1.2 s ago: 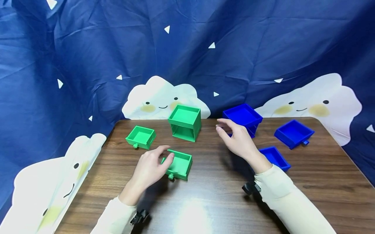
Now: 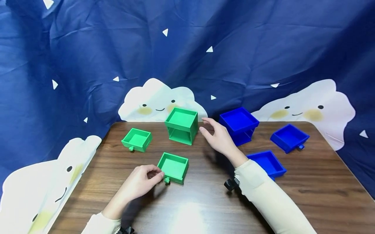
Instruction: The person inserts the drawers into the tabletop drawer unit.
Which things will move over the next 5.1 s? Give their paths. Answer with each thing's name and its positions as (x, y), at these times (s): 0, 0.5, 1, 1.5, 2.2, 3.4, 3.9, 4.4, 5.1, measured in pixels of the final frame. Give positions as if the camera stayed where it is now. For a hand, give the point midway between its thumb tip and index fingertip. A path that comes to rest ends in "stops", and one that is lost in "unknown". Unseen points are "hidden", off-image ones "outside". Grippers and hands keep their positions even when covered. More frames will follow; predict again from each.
small green plastic drawer: (173, 168) (173, 168) (173, 168) (173, 168) (173, 166) (170, 162) (170, 156) (172, 150) (173, 146)
left hand: (167, 174) (167, 176) (168, 180) (171, 183) (173, 183) (170, 174) (171, 168) (174, 161) (176, 156)
right hand: (205, 123) (201, 121) (198, 118) stops

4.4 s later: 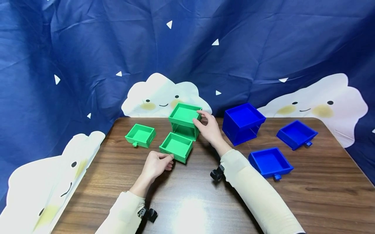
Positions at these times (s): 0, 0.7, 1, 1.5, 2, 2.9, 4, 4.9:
small green plastic drawer: (176, 147) (178, 143) (178, 141) (180, 140) (181, 139) (182, 137) (184, 135) (185, 134)
left hand: (178, 158) (180, 153) (181, 151) (183, 150) (184, 149) (185, 146) (187, 141) (189, 139)

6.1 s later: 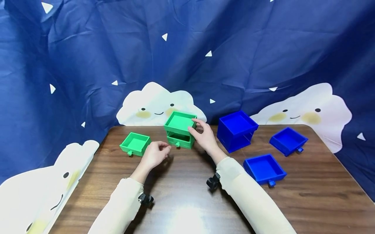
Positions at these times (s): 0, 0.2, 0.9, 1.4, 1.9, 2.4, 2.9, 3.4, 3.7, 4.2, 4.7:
left hand: (174, 146) (171, 148) (161, 149) (155, 150) (150, 151) (144, 152) (141, 153) (137, 153) stops

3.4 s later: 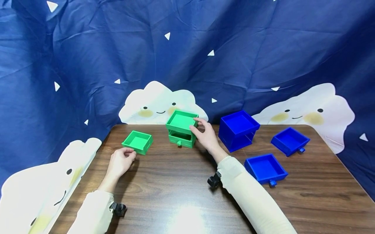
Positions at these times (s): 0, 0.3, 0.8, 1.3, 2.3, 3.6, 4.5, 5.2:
small green plastic drawer: (138, 142) (138, 142) (138, 142) (137, 142) (137, 143) (142, 144) (150, 143) (158, 143)
left hand: (139, 151) (137, 151) (136, 150) (137, 151) (139, 153) (144, 153) (152, 152) (159, 152)

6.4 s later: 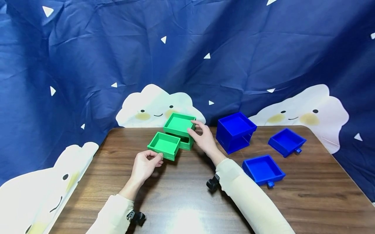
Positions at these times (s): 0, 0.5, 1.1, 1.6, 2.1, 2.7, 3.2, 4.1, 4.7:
small green plastic drawer: (164, 146) (167, 145) (170, 145) (172, 145) (173, 144) (173, 144) (173, 144) (175, 141) (176, 139)
left hand: (166, 156) (170, 156) (172, 156) (175, 155) (176, 154) (176, 154) (176, 153) (178, 149) (180, 144)

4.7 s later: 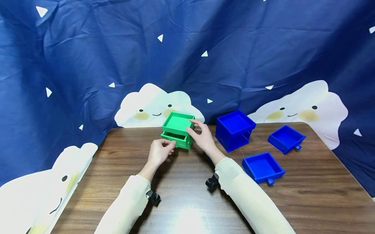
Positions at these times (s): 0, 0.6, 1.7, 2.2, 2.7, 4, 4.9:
left hand: (179, 144) (181, 142) (181, 143) (182, 144) (188, 147) (207, 145) (216, 140)
right hand: (193, 124) (193, 124) (194, 124) (202, 126) (204, 131) (226, 139) (248, 146)

